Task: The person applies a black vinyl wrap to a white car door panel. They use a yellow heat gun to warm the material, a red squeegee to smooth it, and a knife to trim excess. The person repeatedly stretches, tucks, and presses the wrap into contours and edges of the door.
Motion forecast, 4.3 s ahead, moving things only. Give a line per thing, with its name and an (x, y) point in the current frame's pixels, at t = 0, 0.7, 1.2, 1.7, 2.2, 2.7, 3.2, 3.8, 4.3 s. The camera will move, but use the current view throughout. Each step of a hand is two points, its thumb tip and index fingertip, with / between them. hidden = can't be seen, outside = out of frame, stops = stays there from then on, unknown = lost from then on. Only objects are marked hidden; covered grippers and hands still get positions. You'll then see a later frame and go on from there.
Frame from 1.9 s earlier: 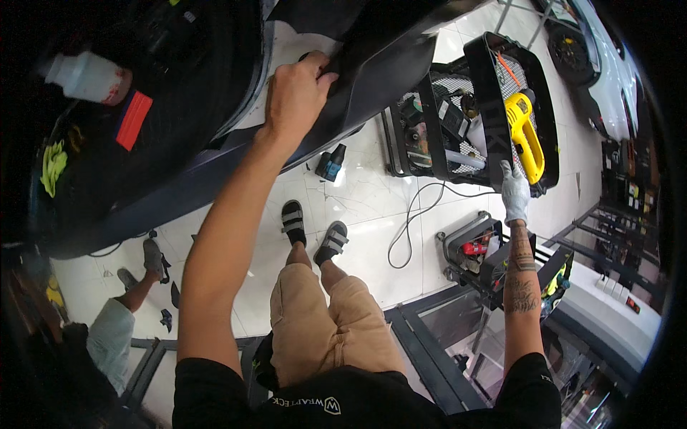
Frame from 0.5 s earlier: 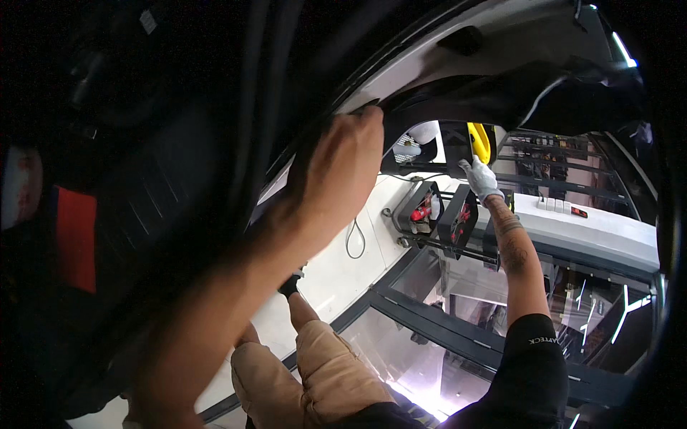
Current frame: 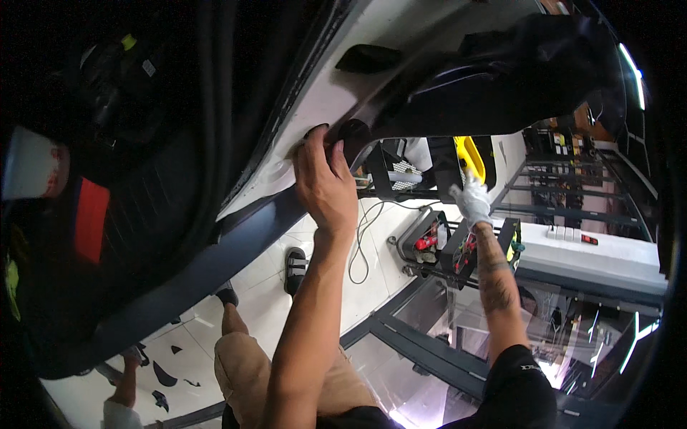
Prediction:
yellow heat gun: (469, 156) (469, 156) (469, 156) (469, 156) (458, 140) (477, 146) (445, 299) (397, 316) (418, 306)
black vinyl wrap sheet: (483, 86) (453, 75) (466, 80) (436, 70) (428, 66) (392, 66) stops
left hand: (339, 141)/(320, 130) (344, 132)/(341, 121) (332, 135)/(326, 134) (361, 129)/(337, 120) (354, 109)/(339, 118) (334, 109)/(314, 137) (334, 114)/(307, 142) (339, 113)/(313, 135) (337, 109)/(314, 134)
right hand: (454, 179)/(472, 167) (355, 135)/(401, 108) (354, 137)/(370, 122) (371, 158)/(395, 120) (461, 174)/(474, 160) (473, 170)/(473, 165) (443, 328)/(437, 312) (371, 342)/(367, 331) (375, 347)/(368, 338)

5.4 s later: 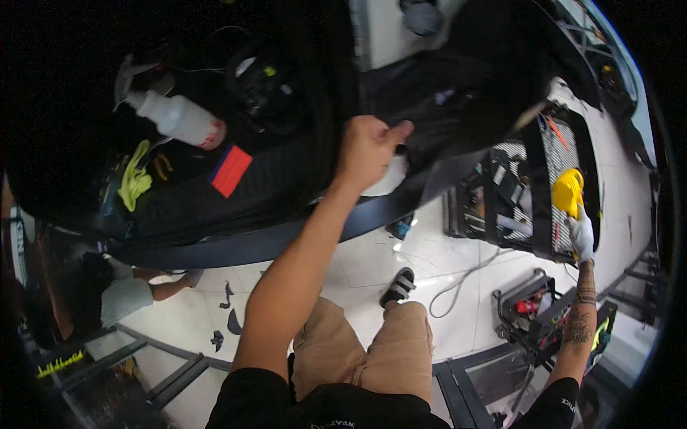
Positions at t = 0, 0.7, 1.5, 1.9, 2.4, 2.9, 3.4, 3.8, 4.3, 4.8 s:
red squeegee with blue edge: (231, 171) (237, 161) (287, 294) (323, 264) (499, 106) (461, 119) (424, 142) (431, 176) (385, 261) (408, 282)
black vinyl wrap sheet: (456, 97) (478, 107) (472, 108) (451, 120) (482, 101) (489, 103) (484, 88) (476, 109) (500, 120) (507, 114)
left hand: (411, 127)/(388, 149) (427, 129)/(408, 151) (415, 131)/(410, 144) (404, 133)/(403, 128) (407, 133)/(407, 128) (415, 134)/(414, 129) (373, 175)/(386, 160) (394, 187)/(399, 166) (415, 179)/(417, 158) (420, 162)/(412, 154)
right hand: (569, 219)/(576, 203) (288, 214)/(292, 200) (291, 306)/(297, 293) (272, 356)/(269, 346) (451, 181)/(463, 183) (430, 146)/(445, 154) (403, 156)/(419, 155) (436, 192)/(450, 195) (403, 283)/(411, 286) (401, 308)/(405, 308)

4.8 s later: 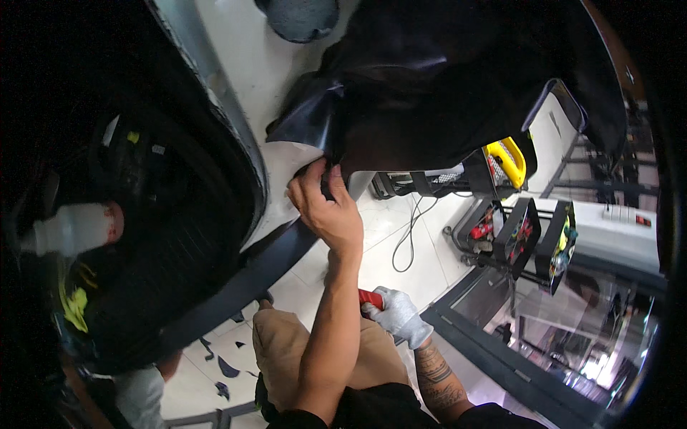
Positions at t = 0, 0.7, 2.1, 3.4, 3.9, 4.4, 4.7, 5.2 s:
red squeegee with blue edge: (369, 300) (414, 238) (386, 196) (390, 192) (378, 200) (396, 181) (380, 185) (490, 254)
black vinyl wrap sheet: (429, 91) (423, 70) (444, 71) (417, 77) (445, 80) (426, 109) (339, 176) (393, 106)
left hand: (335, 167)/(322, 161) (330, 172)/(317, 166) (332, 171)/(323, 166) (320, 179)/(317, 161) (341, 186)/(328, 165) (322, 186)/(311, 161) (323, 179)/(318, 172) (331, 175)/(320, 168)
right hand: (369, 306)/(372, 302) (422, 238)/(421, 225) (396, 180)/(347, 154) (388, 182)/(365, 151) (408, 178)/(371, 145) (392, 184)/(366, 157) (389, 201)/(374, 170) (499, 234)/(498, 220)

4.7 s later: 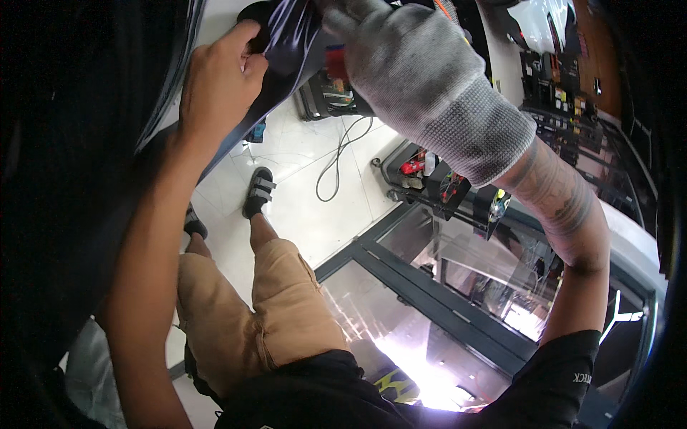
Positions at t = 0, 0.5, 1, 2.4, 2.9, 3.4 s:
yellow heat gun: (462, 63) (462, 63) (462, 63) (407, 287) (402, 292) (454, 298)
red squeegee with blue edge: (336, 63) (485, 155) (445, 18) (459, 14) stops
black vinyl wrap sheet: (292, 32) outside outside outside outside outside
left hand: (261, 48)/(256, 41) (276, 38)/(261, 32) (221, 40)/(204, 45) (281, 34)/(253, 30) (294, 47)/(257, 32) (277, 34)/(248, 37)
right hand: (361, 66)/(350, 22) (464, 153)/(462, 138) (458, 16)/(451, 23) (381, 342)/(391, 310) (374, 332)/(383, 301) (407, 338)/(415, 300)

